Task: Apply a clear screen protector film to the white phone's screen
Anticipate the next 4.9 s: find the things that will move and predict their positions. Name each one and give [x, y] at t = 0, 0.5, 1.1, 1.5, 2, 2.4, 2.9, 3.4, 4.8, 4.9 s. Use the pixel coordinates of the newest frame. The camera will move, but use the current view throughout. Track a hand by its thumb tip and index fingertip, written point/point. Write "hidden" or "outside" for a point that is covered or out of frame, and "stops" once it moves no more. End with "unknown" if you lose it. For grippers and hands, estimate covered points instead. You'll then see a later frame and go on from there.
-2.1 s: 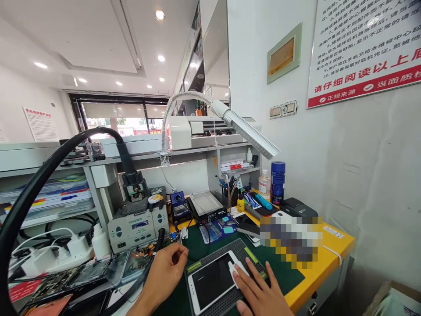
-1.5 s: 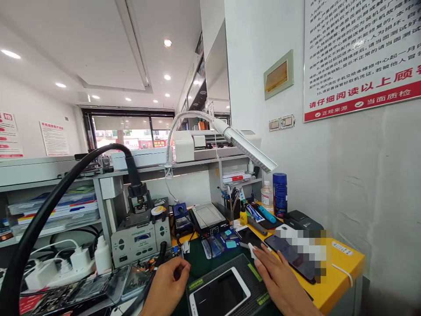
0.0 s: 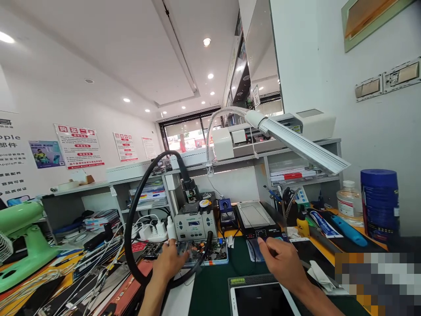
clear screen protector: hidden hidden [227, 240] [231, 257] [231, 257] [232, 265] [232, 265] [221, 251] [229, 247] [230, 246]
right hand: [259, 240]/[276, 259] [258, 241]/[276, 260] [238, 256]/[239, 267] [240, 255]/[244, 266] [239, 256]/[241, 265] [236, 260]/[236, 265] [234, 260]/[234, 261] [230, 266]/[229, 271] [236, 256]/[239, 236] [234, 259]/[239, 235]

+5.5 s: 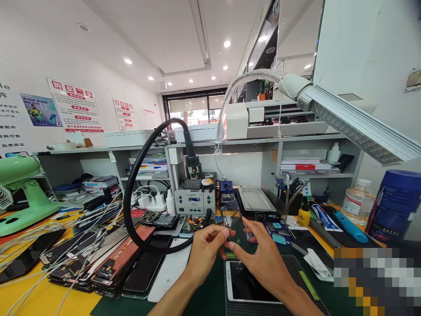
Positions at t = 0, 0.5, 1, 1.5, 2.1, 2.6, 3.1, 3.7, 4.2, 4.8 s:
clear screen protector: [237, 235] [237, 237] [234, 234] [235, 231] [238, 230] [246, 226] [244, 225] [243, 223] [236, 230] [227, 233]
clear backing film: hidden hidden hidden hidden [224, 227] [227, 227] [223, 225] [222, 221] [223, 228] [217, 233]
left hand: [231, 229]/[233, 236] [231, 229]/[232, 238] [230, 229]/[230, 238] [228, 227]/[229, 237] [222, 224]/[222, 233] [217, 221]/[217, 227] [218, 220]/[217, 226] [217, 221]/[206, 220] [219, 223]/[213, 221] [210, 217]/[207, 213]
right hand: [232, 239]/[239, 217] [234, 239]/[239, 218] [235, 239]/[237, 220] [239, 236]/[239, 220] [245, 232]/[241, 219] [252, 228]/[244, 216] [254, 232]/[244, 216] [252, 236]/[242, 221] [247, 247]/[238, 227] [242, 258]/[233, 233]

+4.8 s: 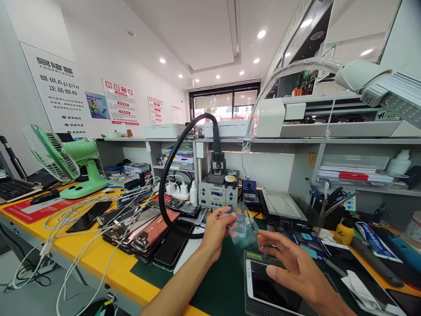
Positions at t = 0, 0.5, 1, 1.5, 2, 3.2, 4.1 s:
clear screen protector: [253, 232] [253, 233] [253, 233] [253, 233] [253, 233] [255, 234] [266, 224]
clear backing film: [240, 230] [237, 230] [237, 229] [238, 230] [237, 231] [239, 230] [227, 224]
left hand: [234, 213]/[231, 208] [229, 207]/[233, 214] [232, 210]/[234, 213] [233, 209]/[234, 211] [233, 209]/[234, 210] [231, 208]/[233, 211] [214, 200]/[213, 200]
right hand: [269, 259]/[259, 233] [268, 260]/[258, 233] [268, 259]/[258, 233] [269, 259]/[259, 233] [269, 260]/[258, 233] [269, 262]/[258, 234] [276, 249]/[269, 226]

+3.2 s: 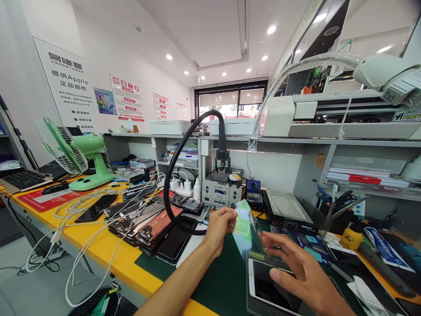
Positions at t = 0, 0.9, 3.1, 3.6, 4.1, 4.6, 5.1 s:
clear screen protector: [259, 233] [271, 224] [287, 219] stops
clear backing film: [242, 228] [231, 222] hidden hidden hidden [191, 216] [193, 212]
left hand: [235, 207]/[237, 209] [218, 198]/[217, 198] unknown
right hand: [274, 262]/[262, 234] [281, 250]/[274, 227] [292, 239]/[283, 221] stops

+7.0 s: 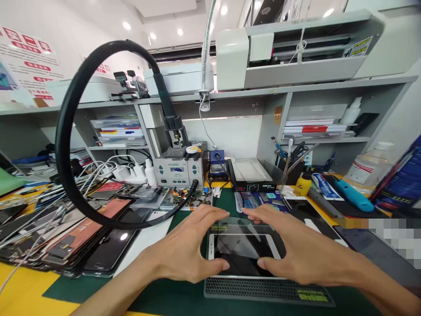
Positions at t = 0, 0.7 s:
right hand: [263, 260]/[245, 210] [260, 271]/[239, 219]

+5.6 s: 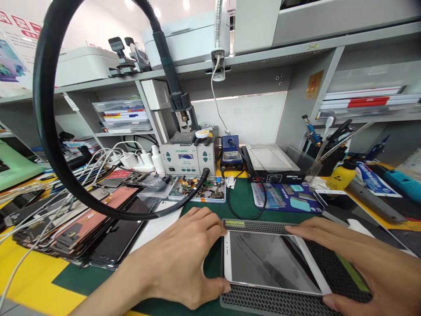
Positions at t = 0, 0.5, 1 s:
left hand: [227, 289]/[232, 239] [226, 287]/[231, 239] [228, 282]/[233, 248]

